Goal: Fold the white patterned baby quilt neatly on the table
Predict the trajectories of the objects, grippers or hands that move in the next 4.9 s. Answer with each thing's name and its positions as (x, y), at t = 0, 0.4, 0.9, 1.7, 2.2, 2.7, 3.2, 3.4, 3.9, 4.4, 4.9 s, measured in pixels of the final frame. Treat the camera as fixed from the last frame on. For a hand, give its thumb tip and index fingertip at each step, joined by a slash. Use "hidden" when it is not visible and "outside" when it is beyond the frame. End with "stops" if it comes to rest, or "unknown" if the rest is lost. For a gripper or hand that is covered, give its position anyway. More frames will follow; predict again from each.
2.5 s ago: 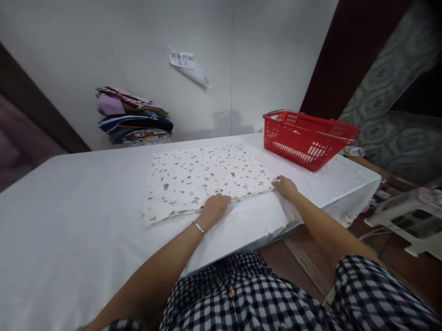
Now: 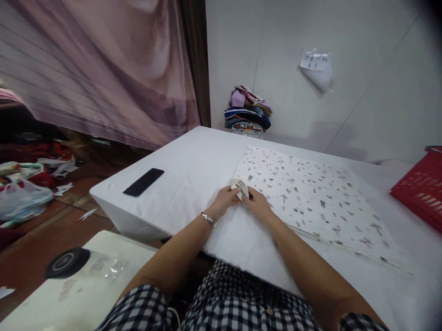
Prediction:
left hand: (242, 188)/(240, 190) (235, 193)/(234, 194) (235, 193)/(234, 194) (233, 193)/(231, 196) (232, 193)/(233, 196) (231, 194)/(232, 197) (231, 194)/(234, 198) (230, 194)/(234, 197) (235, 192)/(233, 196) (226, 192)/(227, 200) (225, 195)/(219, 198)
right hand: (244, 197)/(240, 190) (240, 198)/(235, 195) (237, 192)/(234, 198) (236, 196)/(232, 195) (236, 193)/(234, 198) (234, 195)/(232, 199) (237, 191)/(238, 197) (235, 193)/(233, 197) (236, 196)/(231, 196) (241, 207)/(236, 199) (303, 240)/(296, 227)

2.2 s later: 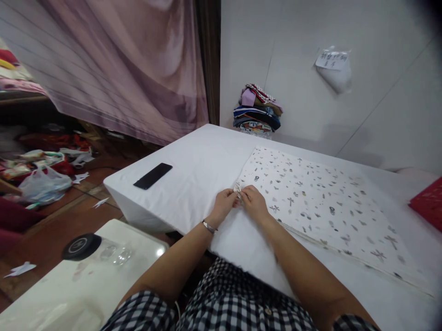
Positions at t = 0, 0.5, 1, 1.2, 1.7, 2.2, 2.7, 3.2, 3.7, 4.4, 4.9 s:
white patterned baby quilt: (314, 197) (314, 196) (314, 197) (313, 197) (314, 197) (314, 196) (311, 195) (304, 193) stops
left hand: (238, 193)/(239, 195) (237, 193)/(237, 197) (237, 194)/(239, 198) (236, 194)/(240, 196) (241, 191)/(239, 196) (232, 191)/(233, 199) (230, 194)/(224, 197) (230, 193)/(224, 194) (246, 200)/(244, 198) (264, 209)/(263, 205) (284, 219)/(285, 220)
right hand: (242, 192)/(240, 197) (240, 195)/(238, 198) (243, 191)/(243, 196) (241, 193)/(239, 196) (242, 195)/(237, 196) (247, 207)/(241, 199) (309, 247)/(302, 232) (418, 294)/(404, 277) (415, 269)/(409, 278) (374, 251)/(366, 246) (330, 238)/(324, 238)

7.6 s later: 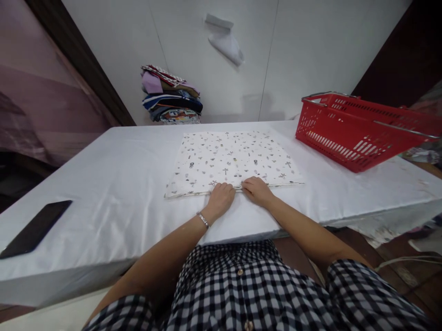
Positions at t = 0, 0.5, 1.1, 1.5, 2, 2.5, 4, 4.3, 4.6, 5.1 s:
left hand: (232, 192)/(231, 196) (228, 192)/(227, 195) (202, 196)/(205, 198) (202, 197)/(203, 200) (203, 197)/(204, 198) (192, 195)/(193, 198) (172, 203)/(173, 202) (166, 203)/(170, 204) (161, 205)/(166, 206) (168, 200)/(173, 199)
right hand: (243, 189)/(240, 188) (243, 189)/(241, 190) (243, 189)/(241, 190) (241, 191)/(238, 189) (210, 194)/(211, 194) (210, 193)/(211, 193) (198, 196)/(192, 192) stops

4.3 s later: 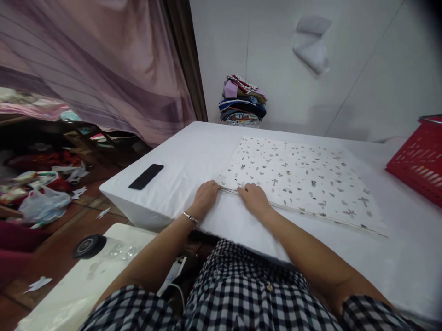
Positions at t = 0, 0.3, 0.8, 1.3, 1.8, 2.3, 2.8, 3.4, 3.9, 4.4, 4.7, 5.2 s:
white patterned baby quilt: (295, 176) (296, 175) (295, 175) (296, 175) (296, 175) (295, 175) (293, 175) (280, 170) stops
left hand: (217, 189)/(220, 191) (214, 189)/(216, 191) (219, 187)/(223, 188) (218, 182)/(213, 189) (220, 185)/(215, 188) (218, 186)/(215, 188) (218, 180)/(213, 178) (234, 184)/(235, 176) stops
right hand: (243, 194)/(239, 191) (243, 195)/(238, 192) (243, 195)/(238, 191) (244, 195)/(238, 191) (244, 196)/(238, 191) (244, 196)/(238, 189) (244, 196)/(239, 193) (292, 209)/(289, 199) (410, 242)/(402, 235) (381, 229)/(376, 220) (385, 228)/(375, 222) (385, 232)/(380, 224)

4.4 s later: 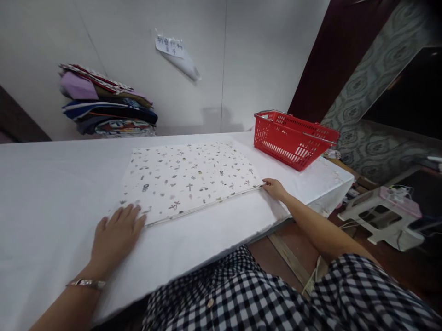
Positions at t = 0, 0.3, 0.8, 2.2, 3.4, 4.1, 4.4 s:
left hand: (139, 219)/(138, 208) (141, 220)/(139, 208) (142, 220)/(141, 209) (215, 204)/(215, 204) (214, 202)/(215, 202) (215, 203)/(215, 204) (215, 206)/(215, 208)
right hand: (264, 186)/(261, 182) (265, 185)/(261, 183) (266, 187)/(263, 183) (253, 192)/(250, 191) (265, 187)/(262, 183) (267, 187)/(263, 184) (246, 191)/(243, 181)

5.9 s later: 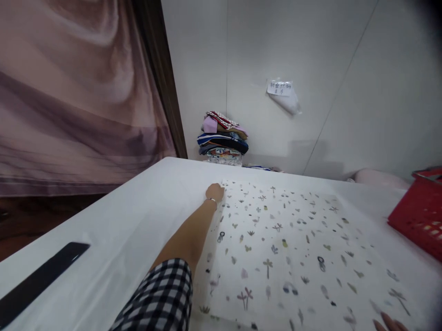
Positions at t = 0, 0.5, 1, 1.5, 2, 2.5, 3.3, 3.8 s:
left hand: (222, 188)/(221, 190) (219, 186)/(219, 188) (228, 186)/(226, 180) (235, 188)/(228, 183) stops

